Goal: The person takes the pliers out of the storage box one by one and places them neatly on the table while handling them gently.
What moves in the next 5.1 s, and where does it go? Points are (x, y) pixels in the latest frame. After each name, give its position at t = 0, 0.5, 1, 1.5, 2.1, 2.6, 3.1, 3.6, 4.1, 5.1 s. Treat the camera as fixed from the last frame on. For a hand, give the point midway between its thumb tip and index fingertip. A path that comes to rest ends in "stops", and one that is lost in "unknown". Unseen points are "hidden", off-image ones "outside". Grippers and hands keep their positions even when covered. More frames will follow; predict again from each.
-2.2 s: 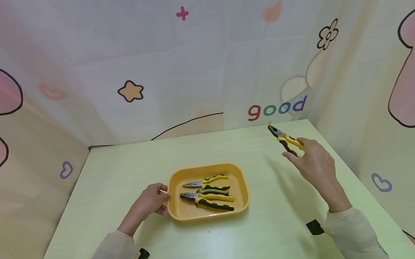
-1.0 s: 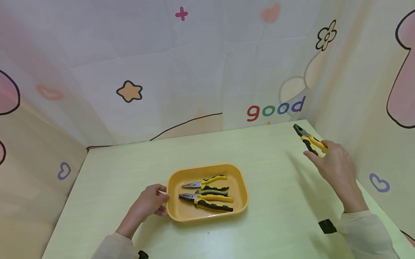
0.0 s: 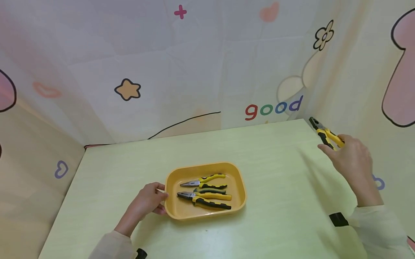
yellow and black combination pliers: (326, 134) (331, 132) (331, 132) (329, 133) (322, 138) (320, 143) (318, 147) (317, 153) (315, 157) (313, 160)
right hand: (322, 141) (328, 139) (328, 139) (326, 140) (321, 144) (318, 148) (316, 152) (315, 156) (312, 161) (312, 163)

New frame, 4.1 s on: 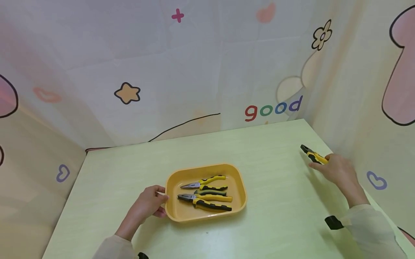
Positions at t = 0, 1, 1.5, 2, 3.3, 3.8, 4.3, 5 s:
yellow and black combination pliers: (315, 157) (313, 160) (314, 161) hidden (313, 166) stops

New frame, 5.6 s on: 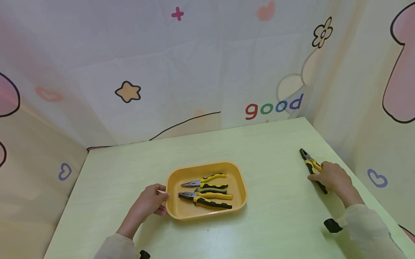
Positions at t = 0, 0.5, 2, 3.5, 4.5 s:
right hand: (311, 173) (313, 166) (317, 145) (317, 118) (288, 130)

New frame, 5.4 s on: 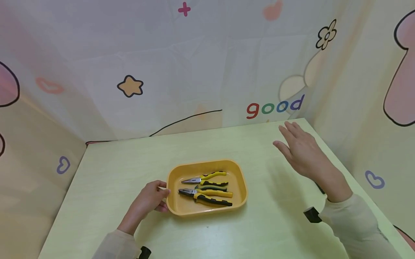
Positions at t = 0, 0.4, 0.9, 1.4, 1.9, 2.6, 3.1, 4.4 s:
right hand: (275, 135) (268, 137) (255, 142) (245, 146) unknown

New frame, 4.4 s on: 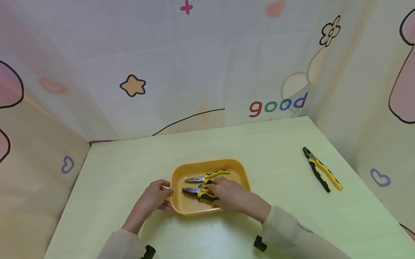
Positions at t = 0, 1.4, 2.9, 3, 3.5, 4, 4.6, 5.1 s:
yellow and black combination pliers: (204, 194) (204, 194) (204, 191) (203, 191) (204, 190) (204, 190) (206, 189) (206, 186)

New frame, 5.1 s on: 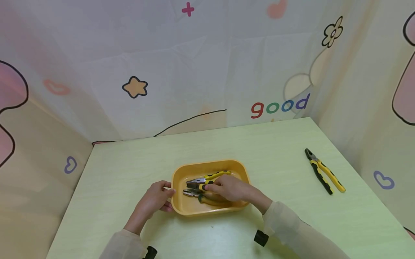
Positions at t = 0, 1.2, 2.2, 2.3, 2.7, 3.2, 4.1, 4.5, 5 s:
yellow and black combination pliers: (207, 187) (209, 180) (209, 174) (209, 173) (211, 167) (213, 163) (216, 152) (218, 150) (218, 148)
right hand: (214, 189) (216, 183) (215, 177) (216, 177) (215, 168) (218, 165) (222, 157) (224, 155) (225, 153)

